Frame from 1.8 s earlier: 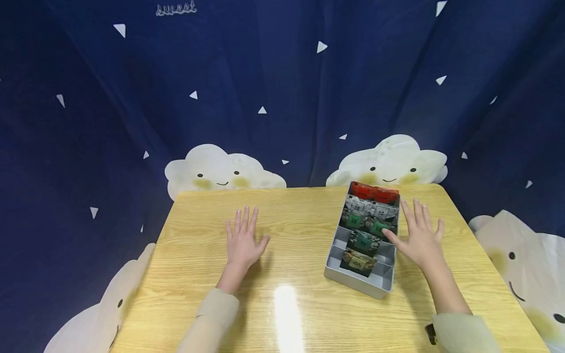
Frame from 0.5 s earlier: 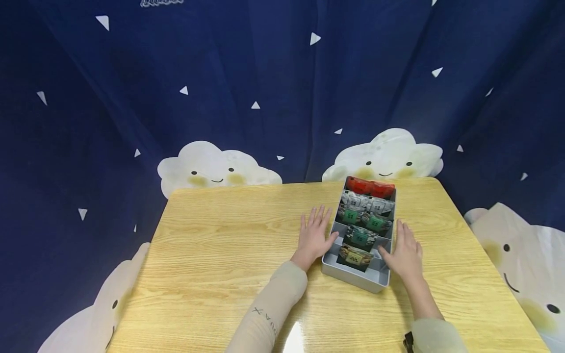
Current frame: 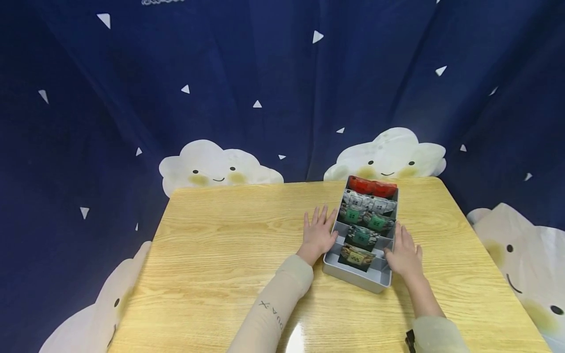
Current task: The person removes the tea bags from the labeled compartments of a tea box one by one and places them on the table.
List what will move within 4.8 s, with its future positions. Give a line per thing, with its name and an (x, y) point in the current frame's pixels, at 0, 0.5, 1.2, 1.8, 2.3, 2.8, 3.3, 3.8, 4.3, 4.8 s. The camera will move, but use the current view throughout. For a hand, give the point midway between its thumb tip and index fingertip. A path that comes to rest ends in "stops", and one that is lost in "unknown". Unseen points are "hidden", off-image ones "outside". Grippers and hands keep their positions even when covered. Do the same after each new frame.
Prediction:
gray compartment tea box: (362, 233) (360, 233) (343, 233) (326, 239) (318, 245) (313, 252) (311, 257) (310, 262) stops
left hand: (339, 220) (336, 221) (317, 228) (300, 236) (292, 243) (287, 250) (284, 255) (282, 259) stops
right hand: (394, 235) (391, 234) (372, 231) (355, 234) (347, 240) (343, 247) unknown

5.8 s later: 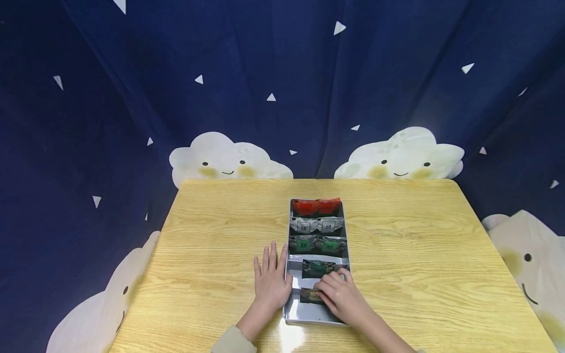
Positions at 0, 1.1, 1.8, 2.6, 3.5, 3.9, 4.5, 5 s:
yellow-label tea bag: (314, 296) (368, 239) (360, 232) stops
right hand: (318, 292) (374, 229) (365, 220) (358, 223) (357, 213) (333, 238) (319, 262) (321, 261)

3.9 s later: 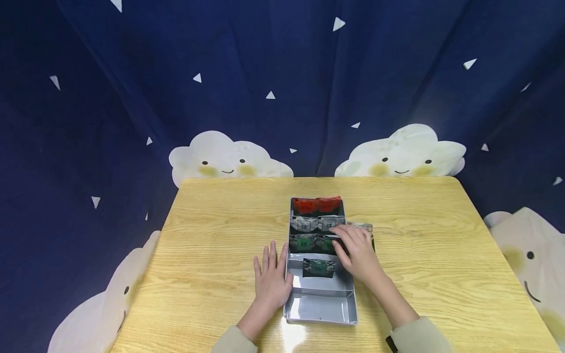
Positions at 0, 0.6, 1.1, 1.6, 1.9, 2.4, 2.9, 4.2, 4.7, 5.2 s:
teal-label tea bag: (319, 268) (319, 268) (317, 267) (317, 267) (317, 266) (320, 262) (340, 248) (388, 239) (385, 238) (383, 238)
right hand: (333, 237) (319, 261) (322, 260) (323, 262) (324, 262) (329, 255) (352, 236) (397, 227) (394, 226) (391, 226)

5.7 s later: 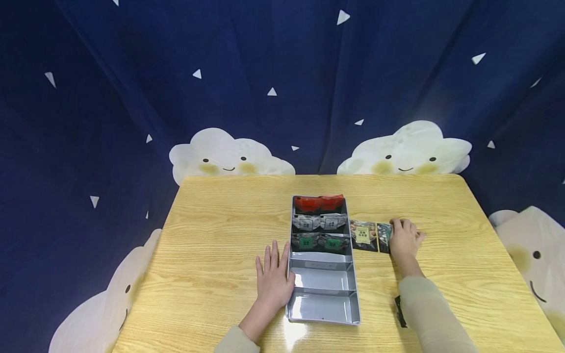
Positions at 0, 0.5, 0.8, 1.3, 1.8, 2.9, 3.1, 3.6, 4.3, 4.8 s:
green-label tea bag: (335, 243) (335, 243) (335, 243) (335, 243) (335, 243) (329, 245) (329, 247) (340, 236) (377, 232) (370, 255)
right hand: (394, 223) (394, 220) (385, 212) (351, 223) (336, 237) (335, 241) (336, 241) (352, 227) (388, 223) (376, 242)

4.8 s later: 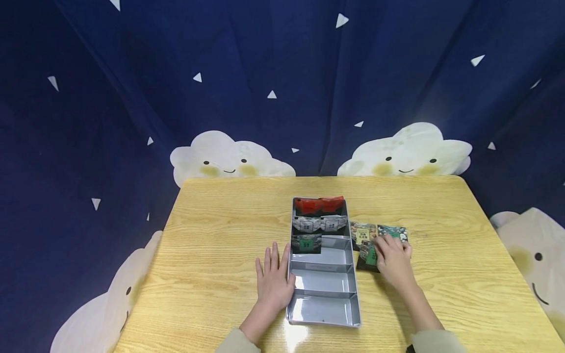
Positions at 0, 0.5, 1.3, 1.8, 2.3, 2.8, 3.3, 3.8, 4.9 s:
green-label tea bag: (370, 257) (364, 265) (361, 267) (361, 267) (366, 268) stops
right hand: (376, 244) (368, 251) (364, 253) (365, 251) (366, 241) (345, 232) (319, 237) (306, 239) (304, 244)

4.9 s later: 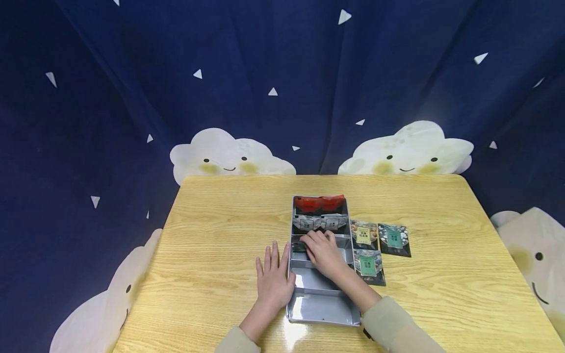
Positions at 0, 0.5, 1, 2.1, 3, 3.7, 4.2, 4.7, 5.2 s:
green-label tea bag: (302, 244) (306, 242) hidden (401, 253) (398, 272) (394, 272) (393, 273) (398, 276) (398, 276)
right hand: (305, 243) (310, 240) (335, 227) (407, 245) (403, 258) (398, 258) (398, 255) (382, 240) (359, 252)

